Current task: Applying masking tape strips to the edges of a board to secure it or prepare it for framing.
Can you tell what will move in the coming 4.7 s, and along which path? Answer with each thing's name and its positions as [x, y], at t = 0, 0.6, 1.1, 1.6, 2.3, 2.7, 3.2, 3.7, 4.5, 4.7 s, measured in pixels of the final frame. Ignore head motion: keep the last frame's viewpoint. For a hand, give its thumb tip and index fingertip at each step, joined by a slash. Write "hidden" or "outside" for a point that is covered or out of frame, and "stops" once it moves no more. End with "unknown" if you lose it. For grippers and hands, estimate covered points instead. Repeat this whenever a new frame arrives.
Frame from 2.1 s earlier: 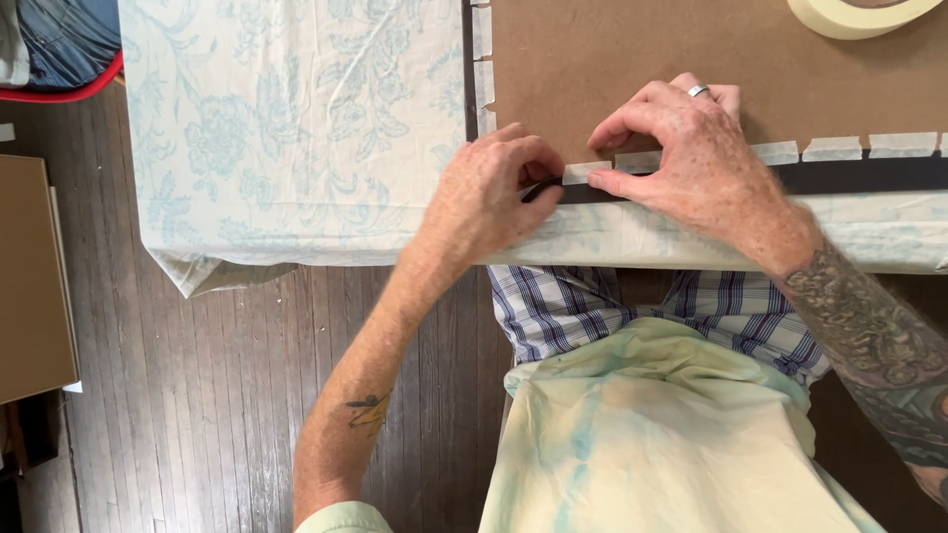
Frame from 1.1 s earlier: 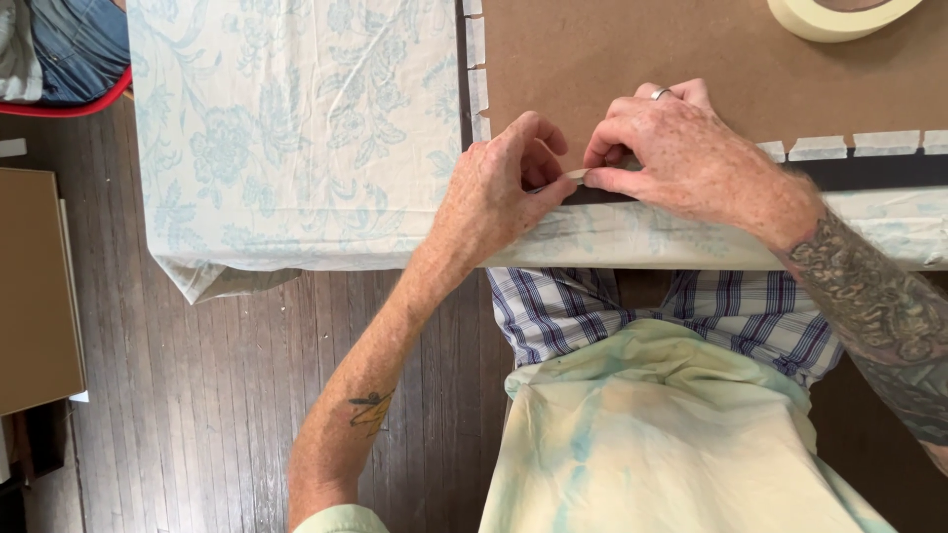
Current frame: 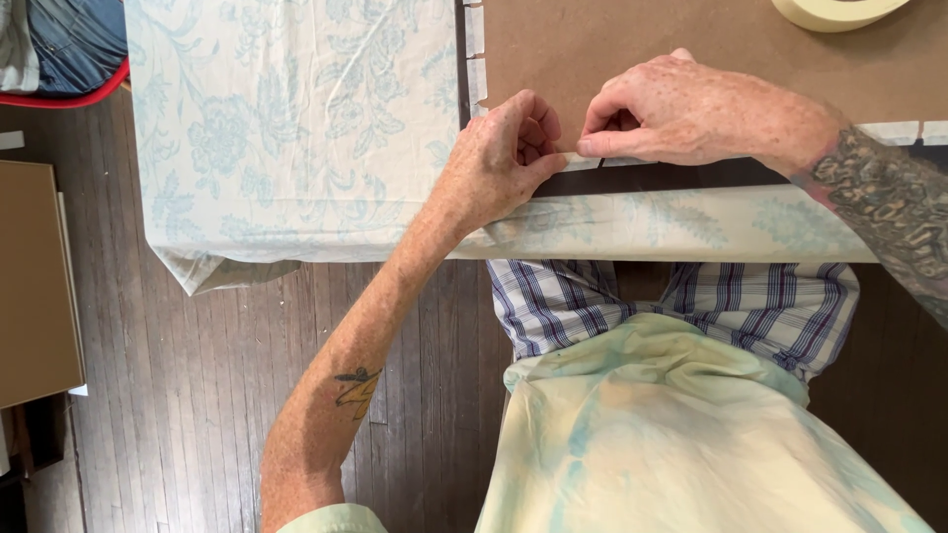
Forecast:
left hand: [563, 161]/[549, 142] [556, 163]/[545, 144] [554, 163]/[547, 143] [556, 161]/[554, 140] [549, 156]/[551, 135] [553, 168]/[524, 135] [557, 175]/[534, 132] [604, 230]/[574, 162] [500, 234]/[471, 184] [551, 232]/[530, 180]
right hand: [578, 148]/[597, 160] [574, 170]/[602, 160] [573, 168]/[601, 157] [583, 166]/[598, 157] [579, 175]/[606, 125] [591, 161]/[607, 125] [591, 168]/[601, 134] [587, 152]/[605, 159] [576, 153]/[597, 167] [566, 150]/[584, 160]

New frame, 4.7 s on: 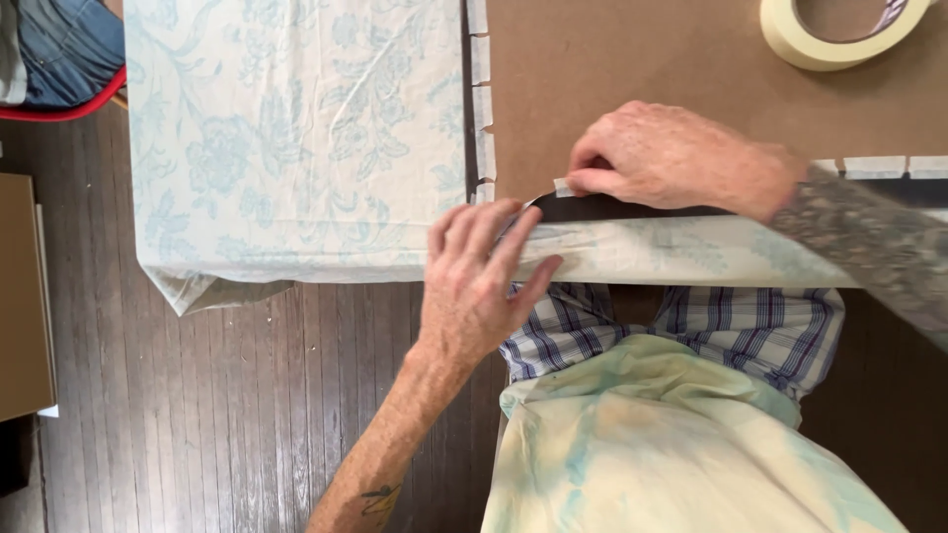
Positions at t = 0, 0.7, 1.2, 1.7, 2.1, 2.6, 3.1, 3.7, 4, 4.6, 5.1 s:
roll of masking tape: [841, 18] [841, 18] [841, 18] [849, 6] [852, 35] [857, 48] [863, 44] [842, 37] [834, 34] [864, 40] [864, 40]
short strip of masking tape: hidden hidden hidden hidden outside outside outside outside outside [779, 161] [618, 189]
left hand: [557, 259]/[538, 210] [658, 275]/[629, 197] [689, 260]/[675, 206] [861, 75]/outside outside outside outside outside [898, 74]/outside [490, 269]/[474, 253] [496, 245]/[480, 238]
right hand: [571, 180]/[588, 189] [844, 204]/[832, 186] outside outside outside outside outside outside outside [701, 196]/[704, 175] [619, 193]/[623, 183]

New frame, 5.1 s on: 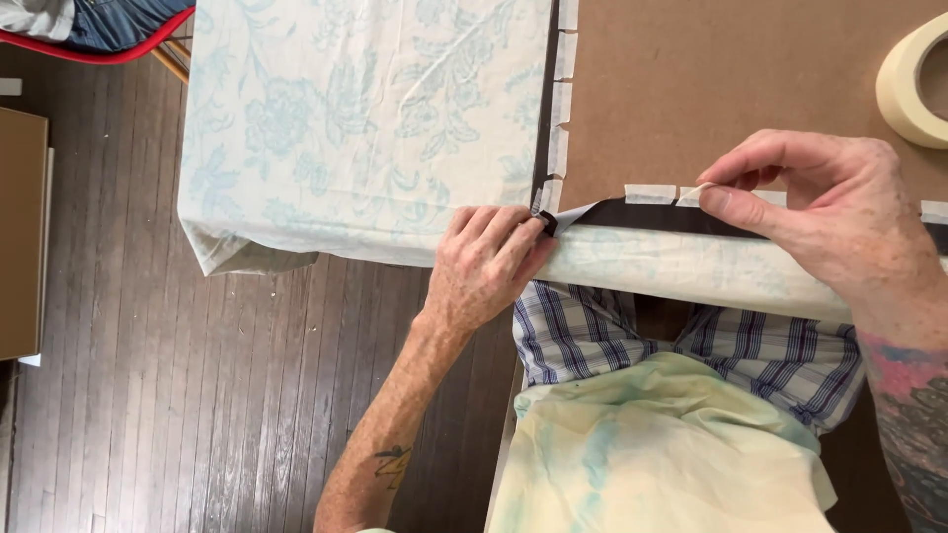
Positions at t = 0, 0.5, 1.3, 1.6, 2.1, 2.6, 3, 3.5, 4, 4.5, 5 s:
short strip of masking tape: [698, 192] [674, 190] [695, 170] [748, 149] [723, 154] [723, 122] [736, 133] [706, 148] [718, 170] [697, 191] [675, 213]
left hand: [553, 235]/[539, 226] [551, 221]/[541, 213] [537, 215]/[551, 204] [618, 216]/[595, 182] [609, 207]/[617, 204] [644, 200]/[625, 209] [641, 196]/[625, 212] [632, 189]/[622, 204] [616, 190]/[611, 183] [636, 195]/[603, 187] [619, 200]/[603, 186]
right hand: [699, 197]/[704, 187] [676, 198]/[682, 184] [702, 173]/[703, 161] [756, 151]/[756, 136] [739, 148]/[731, 136] [731, 127]/[734, 104] [723, 146]/[723, 134] [695, 158]/[693, 159] [710, 183]/[701, 179] [690, 239]/[690, 229] [686, 215]/[690, 207]

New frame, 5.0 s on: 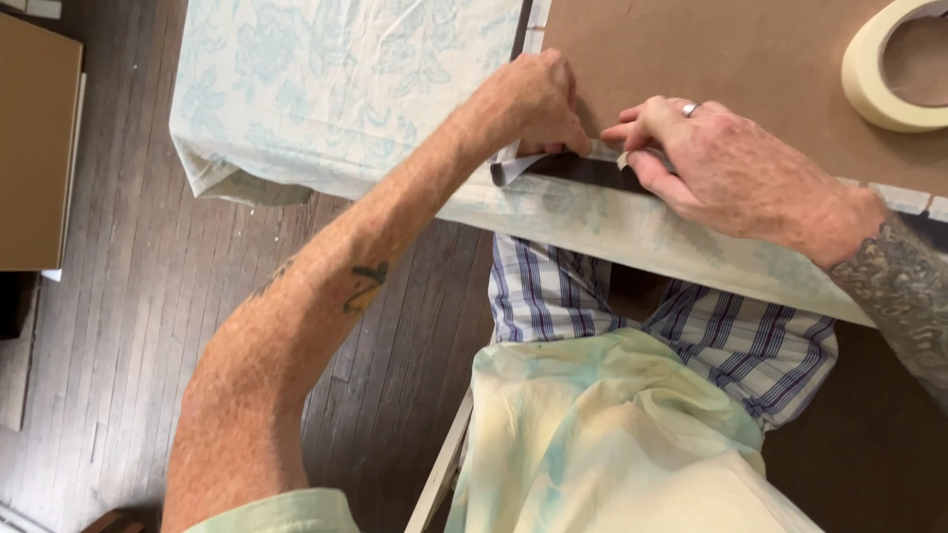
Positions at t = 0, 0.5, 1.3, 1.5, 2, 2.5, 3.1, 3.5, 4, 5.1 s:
short strip of masking tape: [624, 158] [620, 185] [614, 229] [610, 232] [592, 237] [594, 237] [599, 238] [599, 233] [604, 215] [577, 135]
left hand: [583, 149]/[570, 135] [580, 168]/[567, 146] [598, 246]/[591, 218] [594, 250]/[586, 222] [586, 234]/[565, 235] [585, 237]/[568, 231] [589, 238]/[576, 232] [588, 233]/[573, 228] [586, 219]/[572, 220] [502, 155]/[507, 133]
right hand: [632, 160]/[640, 154] [631, 143]/[631, 139] [576, 139]/[594, 149] [566, 135]/[584, 142] [578, 138]/[600, 143] [589, 151]/[615, 157] [607, 138]/[629, 146] [605, 137]/[625, 142] [591, 236]/[600, 203] [581, 135]/[584, 123]

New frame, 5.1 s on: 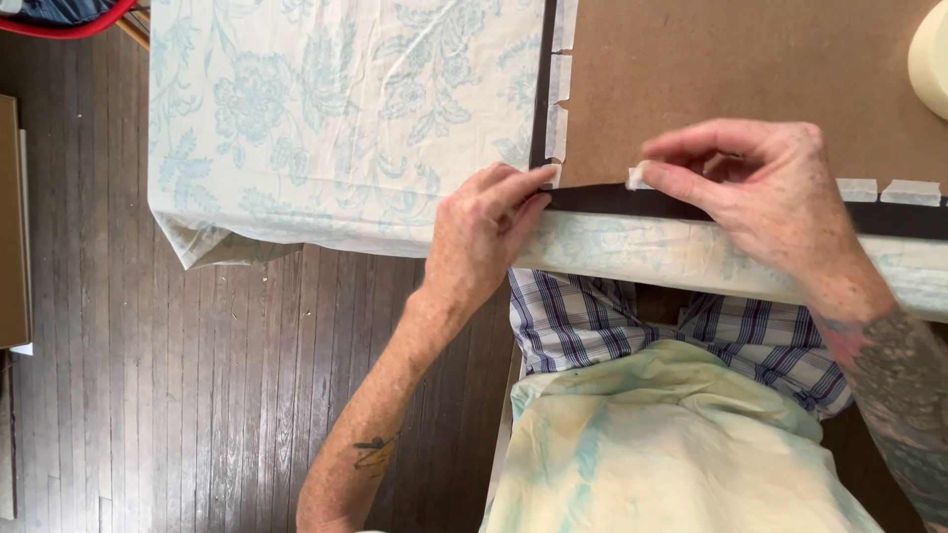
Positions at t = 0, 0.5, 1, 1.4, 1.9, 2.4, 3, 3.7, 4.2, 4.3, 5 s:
short strip of masking tape: [638, 176] [603, 178] [605, 184] [604, 185] [599, 184] [597, 183] [596, 183] [602, 182] stops
left hand: [546, 200]/[548, 175] [533, 189]/[533, 192] [554, 192]/[546, 190] [551, 184]/[535, 186] [545, 184]/[538, 182] [545, 184]/[533, 183] [546, 184]/[534, 183] [546, 187]/[541, 187] [546, 188]/[539, 189] [546, 188]/[539, 189] [530, 195]/[559, 187]
right hand: [645, 176]/[645, 163] [606, 183]/[613, 180] [597, 182]/[613, 181] [592, 184]/[612, 183] [586, 184]/[610, 176] [584, 186]/[609, 176] [587, 182]/[612, 179] [601, 190]/[637, 154] [608, 191]/[630, 137] [592, 195]/[618, 131] [609, 204]/[616, 189]

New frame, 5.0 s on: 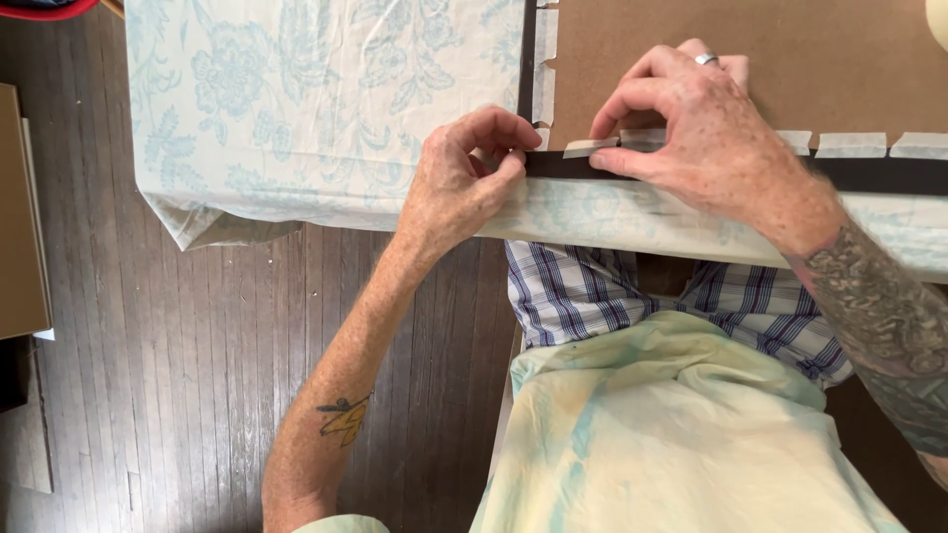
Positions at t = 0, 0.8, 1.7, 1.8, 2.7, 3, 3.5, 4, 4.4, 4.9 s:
left hand: [510, 160]/[539, 150] [578, 158]/[567, 162] [562, 146]/[551, 152] [563, 146]/[551, 154] [548, 141]/[541, 137] [572, 149]/[530, 128] [574, 140]/[528, 115] [573, 143]/[529, 115] [577, 153]/[525, 115] [620, 45]/[601, 38]
right hand: [593, 167]/[601, 152] [599, 163]/[608, 155] [598, 162]/[615, 153] [594, 160]/[618, 157] [588, 158]/[614, 131] [598, 149]/[613, 102] [584, 151]/[621, 114] [599, 150]/[628, 118] [599, 160]/[622, 121] [866, 87]/[879, 42]

